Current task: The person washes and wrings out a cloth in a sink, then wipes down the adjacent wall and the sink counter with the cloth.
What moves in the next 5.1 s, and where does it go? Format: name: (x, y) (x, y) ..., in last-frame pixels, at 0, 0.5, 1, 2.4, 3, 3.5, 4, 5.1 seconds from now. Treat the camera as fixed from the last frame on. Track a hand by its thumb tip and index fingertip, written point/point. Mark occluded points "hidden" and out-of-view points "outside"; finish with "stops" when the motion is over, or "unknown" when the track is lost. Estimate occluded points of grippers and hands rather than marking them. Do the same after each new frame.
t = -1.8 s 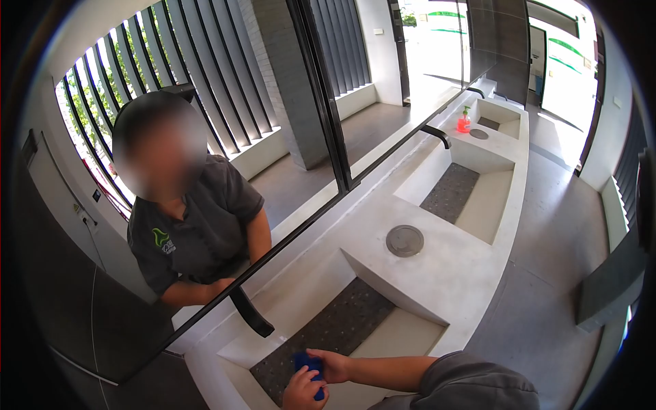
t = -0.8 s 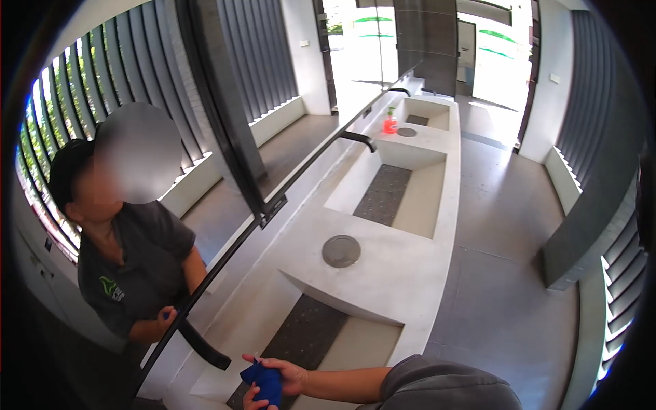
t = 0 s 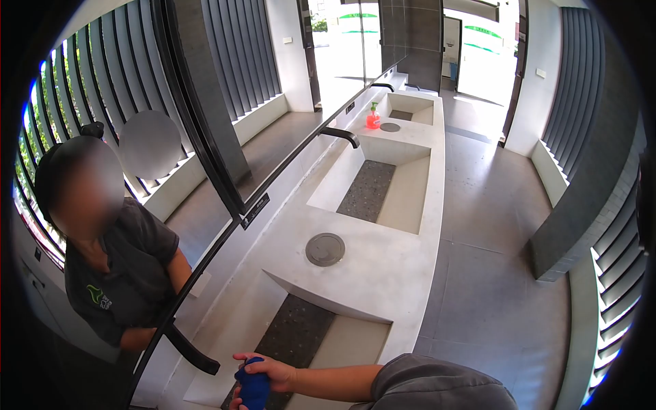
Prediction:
blue cleaning cloth: (253, 385) (254, 390) outside (274, 409) outside outside outside (180, 408)
left hand: (241, 408)/(238, 398) (236, 405)/(233, 398) (248, 403)/(253, 399) (270, 400)/(274, 397) outside unknown
right hand: (246, 368)/(232, 359) (247, 373)/(238, 363) outside outside (271, 398)/(276, 405) outside (309, 386)/(308, 387) (317, 392)/(316, 390)

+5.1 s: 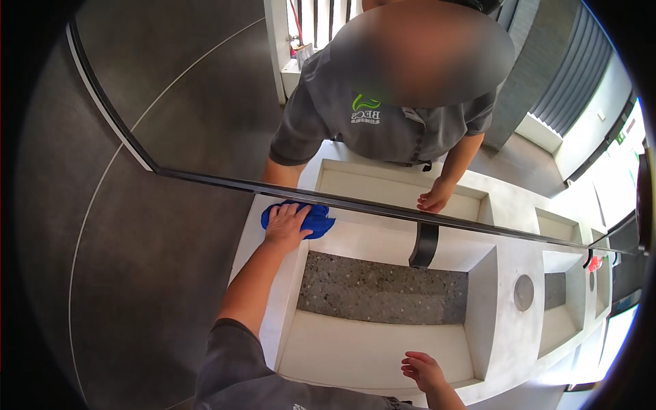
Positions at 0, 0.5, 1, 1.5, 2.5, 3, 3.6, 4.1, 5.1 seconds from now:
blue cleaning cloth: (298, 219) (301, 219) (383, 232) hidden hidden (360, 205) hidden hidden (297, 235)
left hand: (307, 227)/(300, 203) (326, 212)/(311, 194) (399, 234)/(403, 212) (298, 166)/(287, 160) (367, 183)/(372, 176) (378, 205)/(383, 198) (395, 193)/(393, 187) (411, 200)/(408, 192) (301, 233)/(295, 225)
right hand: (413, 359)/(410, 356) (417, 353)/(414, 349) (403, 351)/(401, 347) (403, 353)/(401, 349) (402, 360)/(403, 354) (402, 358)/(402, 353) (408, 365)/(408, 359) (406, 359)/(406, 354) (429, 347)/(430, 341)

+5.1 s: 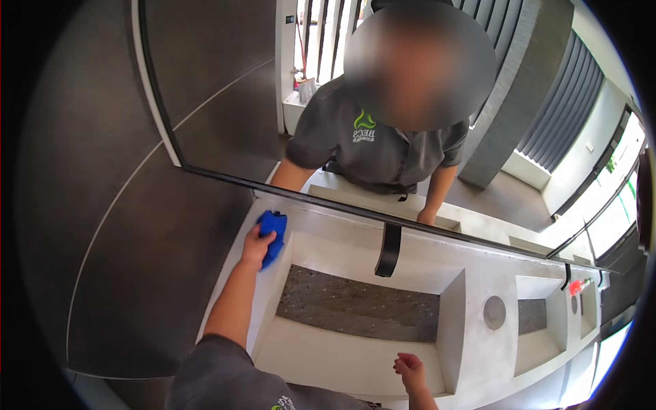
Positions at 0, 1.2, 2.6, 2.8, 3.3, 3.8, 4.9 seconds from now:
blue cleaning cloth: (271, 236) (223, 309) (323, 170) (276, 178) (274, 183) (272, 187) (204, 218)
left hand: (275, 234)/(270, 226) (203, 366)/(203, 358) (218, 352)/(209, 340) (219, 353)/(210, 340) (219, 354)/(210, 341) (221, 354)/(211, 341) (222, 350)/(212, 336)
right hand: (396, 362)/(397, 357) (213, 336)/(210, 314) (309, 165)/(316, 149) (275, 193)/(270, 180) (264, 142)/(261, 132) (266, 199)/(261, 188) (200, 237)/(199, 212)

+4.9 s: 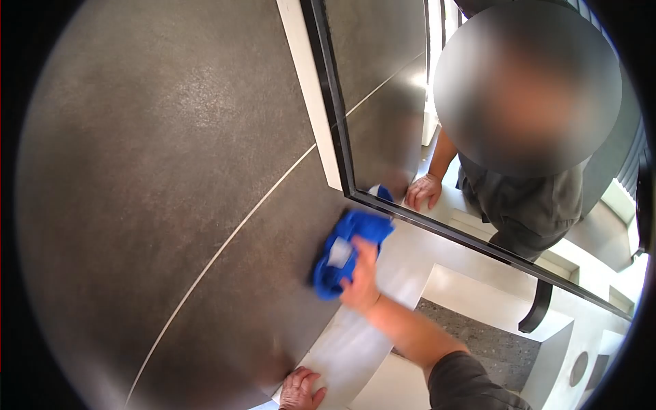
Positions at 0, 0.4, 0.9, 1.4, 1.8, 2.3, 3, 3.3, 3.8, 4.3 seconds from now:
blue cleaning cloth: (348, 251) (381, 225) (339, 297) (355, 246) (358, 226) (282, 329) (375, 224) (343, 295) (342, 297) (288, 372)
left hand: (324, 390)/(317, 376) (327, 391)/(320, 376) (324, 385)/(318, 370) (324, 385)/(318, 370) (325, 387)/(319, 372) (324, 385)/(318, 371) (326, 385)/(320, 372) (320, 385)/(315, 372) (291, 408)/(291, 405) outside/(140, 384)
right hand: (338, 274)/(343, 242) (385, 216)/(390, 204) (327, 308)/(348, 286) (345, 265)/(361, 239) (360, 228)/(366, 207) (278, 353)/(262, 339) (379, 214)/(381, 203) (334, 303)/(346, 287) (338, 297)/(345, 283) (276, 379)/(295, 363)

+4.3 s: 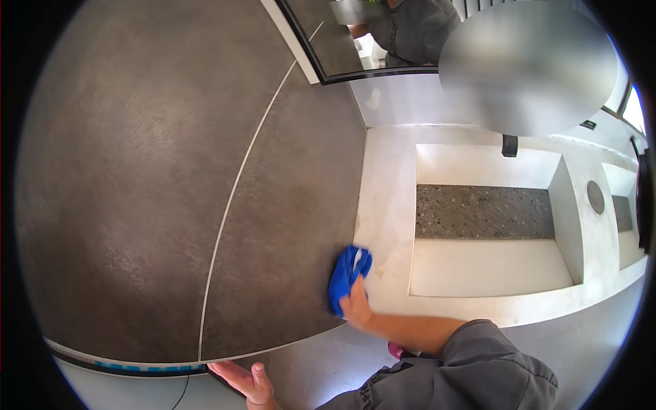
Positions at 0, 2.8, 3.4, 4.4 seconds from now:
blue cleaning cloth: (348, 278) (348, 114) (298, 109) (347, 127)
right hand: (341, 291)/(350, 265) (341, 97)/(337, 93) (292, 146)/(282, 102) (339, 135)/(343, 113)

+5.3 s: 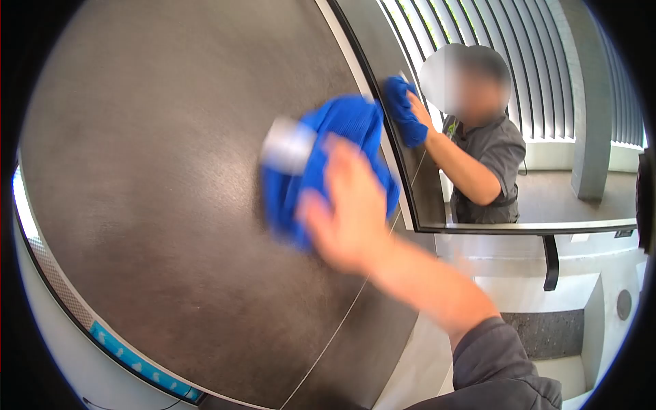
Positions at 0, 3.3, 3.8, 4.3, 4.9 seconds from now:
blue cleaning cloth: (330, 172) (418, 209) (389, 225) (409, 179) (399, 277)
left hand: outside/(282, 404) (345, 405)/(315, 388) (354, 408)/(320, 394) (341, 409)/(316, 387) (343, 407)/(311, 392)
right hand: (301, 213)/(310, 163) (413, 234)/(414, 212) (380, 248)/(379, 212) (413, 214)/(414, 190) (386, 311)/(387, 285)

